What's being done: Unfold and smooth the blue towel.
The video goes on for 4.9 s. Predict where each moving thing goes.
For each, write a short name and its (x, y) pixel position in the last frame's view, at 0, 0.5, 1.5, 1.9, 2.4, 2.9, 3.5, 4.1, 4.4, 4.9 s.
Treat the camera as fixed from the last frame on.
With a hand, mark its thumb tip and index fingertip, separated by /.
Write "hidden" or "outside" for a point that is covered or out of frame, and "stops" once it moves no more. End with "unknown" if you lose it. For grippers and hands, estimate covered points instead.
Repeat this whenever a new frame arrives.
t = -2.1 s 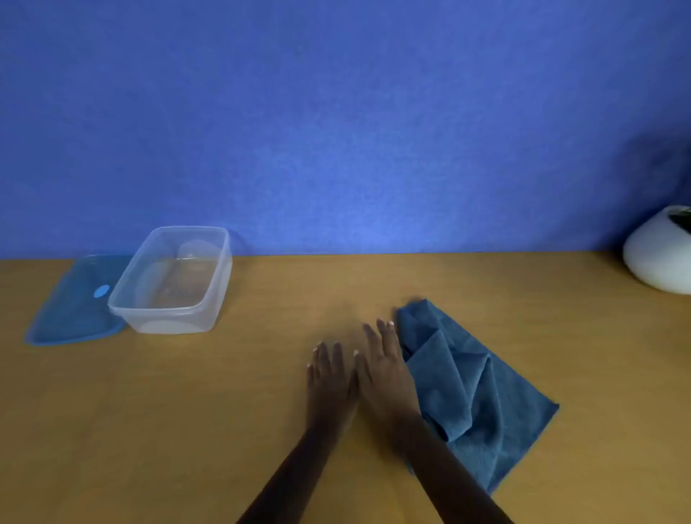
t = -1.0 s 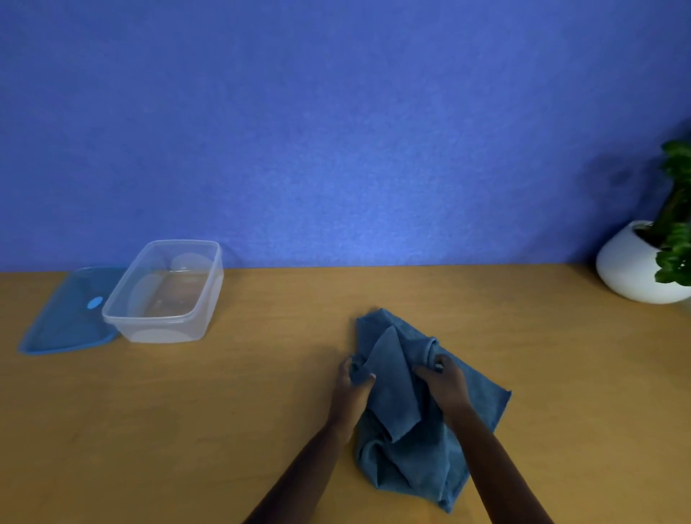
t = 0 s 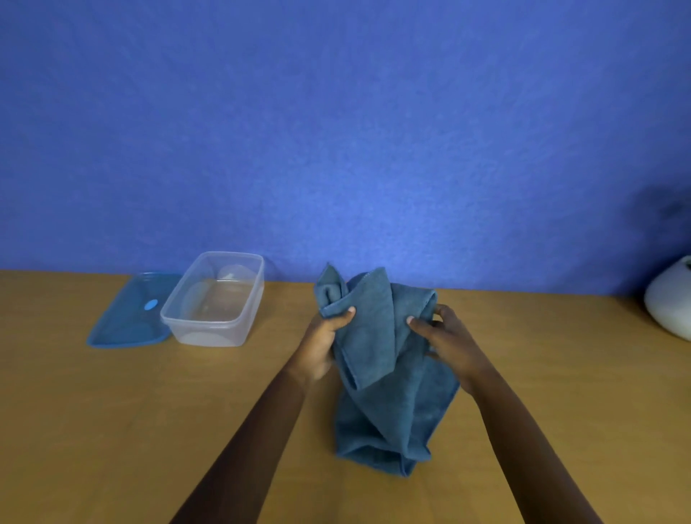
blue towel: (387, 370) (369, 340) (370, 335) (360, 326) (356, 346) (401, 333) (405, 329) (373, 349) (377, 346) (420, 300)
left hand: (360, 305)/(371, 301) (376, 268)/(385, 262) (374, 260)/(376, 262) (366, 236)/(367, 226) (374, 234)/(372, 228) (350, 252)/(346, 256) (340, 240)/(337, 248) (405, 189)/(403, 197) (403, 202)/(402, 202) (336, 257)/(329, 259)
right hand: (405, 314)/(414, 307) (405, 267)/(428, 215) (420, 230)/(422, 267) (454, 204)/(452, 218) (407, 217)/(419, 209) (473, 168)/(485, 194) (539, 166)/(534, 168) (419, 193)/(413, 197) (410, 217)/(405, 208) (507, 163)/(506, 155)

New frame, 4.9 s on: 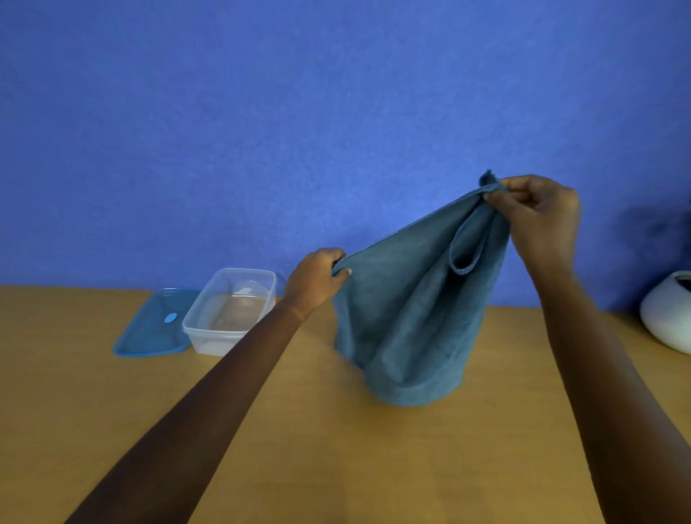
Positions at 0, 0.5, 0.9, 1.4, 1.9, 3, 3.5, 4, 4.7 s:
blue towel: (421, 303) (412, 302) (364, 343) (358, 345) (361, 347) (385, 353) (438, 285) (434, 280) (409, 253)
left hand: (347, 269)/(340, 272) (292, 237)/(293, 240) (333, 198)/(355, 199) (359, 217)/(380, 208) (383, 232)/(396, 228) (388, 242)/(395, 243) (334, 267)/(336, 266) (304, 222)/(312, 218) (286, 135)/(278, 142)
right hand: (491, 187)/(491, 181) (470, 201)/(478, 194) (363, 292)/(365, 272) (393, 232)/(398, 249) (394, 241)/(401, 245) (401, 234)/(402, 228) (505, 147)/(508, 148) (531, 154)/(532, 157) (566, 140)/(565, 147)

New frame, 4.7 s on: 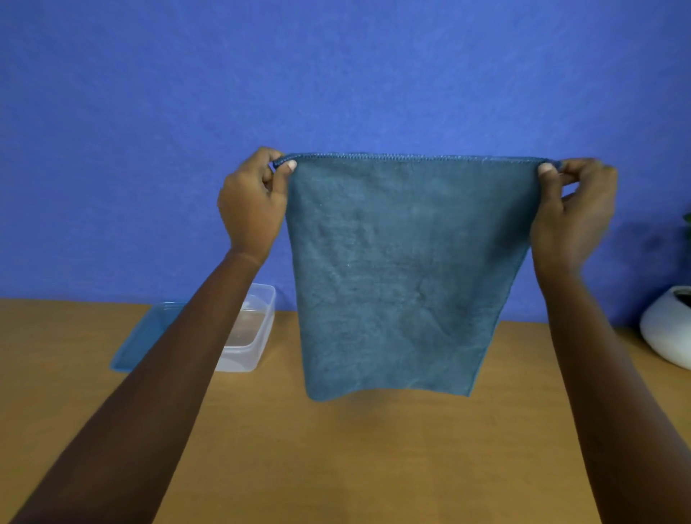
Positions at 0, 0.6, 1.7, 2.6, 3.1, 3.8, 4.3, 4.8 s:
blue towel: (405, 270) (379, 269) (373, 406) (373, 394) (373, 400) (369, 399) (367, 403) (369, 407)
left hand: (285, 156)/(277, 163) (289, 188)/(287, 185) (296, 349)/(294, 354) (307, 332)/(307, 339) (307, 365)/(310, 382) (297, 402)/(294, 411) (306, 452)/(290, 441) (291, 392)/(280, 403)
right hand: (555, 162)/(555, 168) (483, 202)/(483, 201) (453, 367)/(455, 370) (444, 352)/(446, 354) (438, 375)/(449, 374) (438, 410)/(440, 419) (438, 412)/(439, 411) (451, 395)/(445, 414)

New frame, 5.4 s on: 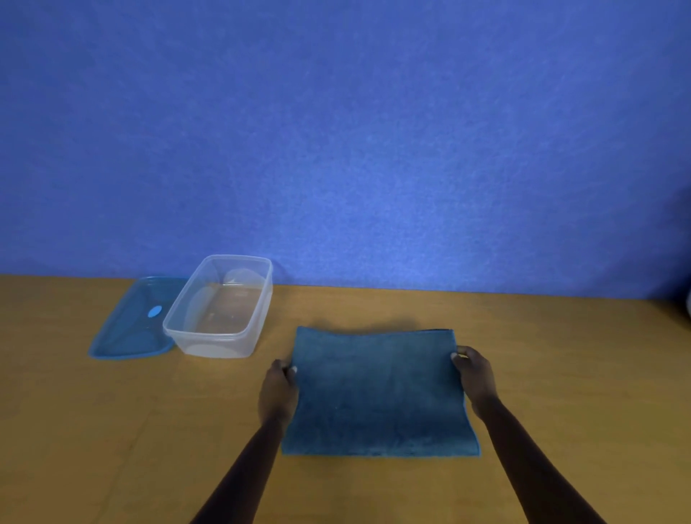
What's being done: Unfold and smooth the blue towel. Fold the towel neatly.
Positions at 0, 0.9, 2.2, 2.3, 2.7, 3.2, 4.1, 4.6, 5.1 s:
blue towel: (378, 392) (378, 408) (377, 410) (377, 410) (377, 410) (381, 409) (362, 403) (350, 403) (346, 405)
left hand: (290, 369)/(287, 371) (299, 393)/(288, 378) (330, 404)/(314, 406) (332, 406)/(315, 408) (372, 432)/(358, 431) (388, 436)/(370, 437) (330, 408)/(323, 379) (302, 387)/(309, 408) (304, 384)/(297, 372)
right hand: (455, 356)/(447, 355) (461, 407)/(468, 395) (422, 420)/(439, 386) (422, 420)/(439, 385) (450, 416)/(474, 411) (449, 417)/(454, 420) (353, 372)/(360, 352) (305, 402)/(319, 370) (333, 400)/(327, 393)

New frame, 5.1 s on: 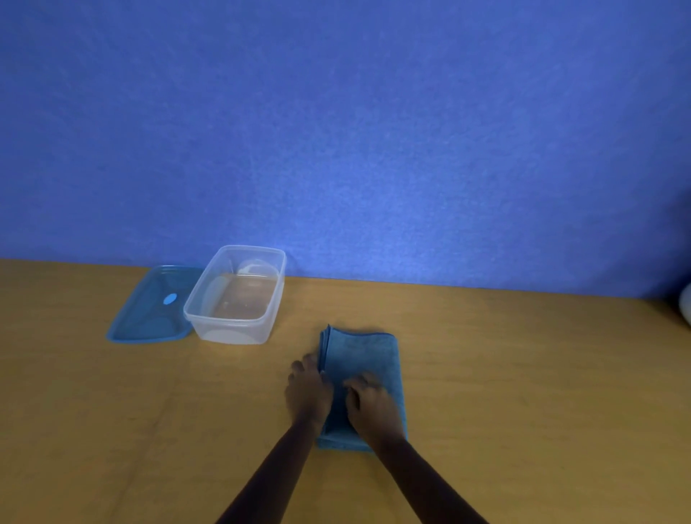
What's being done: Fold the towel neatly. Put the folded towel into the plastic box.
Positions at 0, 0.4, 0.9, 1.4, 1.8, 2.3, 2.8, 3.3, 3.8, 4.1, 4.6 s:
blue towel: (361, 389) (358, 391) (358, 391) (365, 391) (424, 369) (466, 386) stops
clear plastic box: (236, 295) (236, 295) (236, 295) (236, 295) (236, 295) (236, 295) (236, 295) (236, 295) (236, 295) (237, 294) (270, 291)
left hand: (320, 369)/(313, 358) (348, 389)/(340, 359) (337, 384)/(322, 355) (329, 372)/(323, 386) (394, 346)/(384, 355) (436, 375)/(422, 373) (382, 343)/(374, 332) (241, 298)/(229, 281) (180, 307)/(183, 316) (190, 305)/(201, 307) (230, 309)/(231, 306)
right hand: (349, 384)/(342, 378) (360, 392)/(374, 361) (364, 392)/(380, 361) (398, 391)/(403, 383) (459, 373)/(463, 364) (505, 393)/(507, 385) (483, 366)/(493, 351) (343, 317)/(353, 302) (272, 308)/(287, 306) (256, 315)/(258, 320) (290, 320)/(293, 311)

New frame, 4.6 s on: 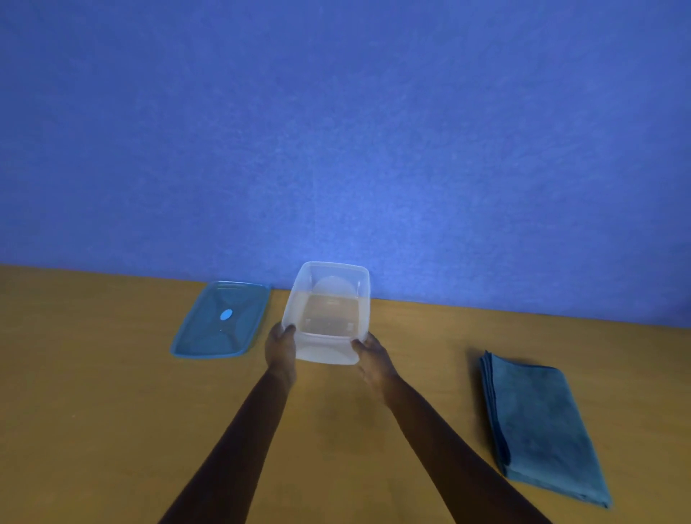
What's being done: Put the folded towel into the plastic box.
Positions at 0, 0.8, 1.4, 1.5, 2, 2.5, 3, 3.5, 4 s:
blue towel: (540, 423) (540, 423) (540, 423) (540, 423) (540, 423) (540, 423) (541, 424) (573, 398) (482, 333)
clear plastic box: (328, 312) (436, 346) (440, 365) stops
left hand: (291, 329)/(289, 326) (401, 371)/(392, 361) (408, 397)/(397, 383) (409, 396)/(397, 384) (471, 405)/(458, 364) (580, 521)/(549, 462) (541, 443)/(502, 396) (554, 389)/(531, 354) (455, 318)/(440, 287)
right hand: (350, 343)/(351, 332) (470, 381)/(468, 373) (476, 405)/(472, 394) (476, 404)/(471, 395) (530, 398)/(537, 385) (557, 428)/(567, 401) (577, 438)/(587, 421) (601, 404)/(594, 396) (511, 333)/(511, 328)

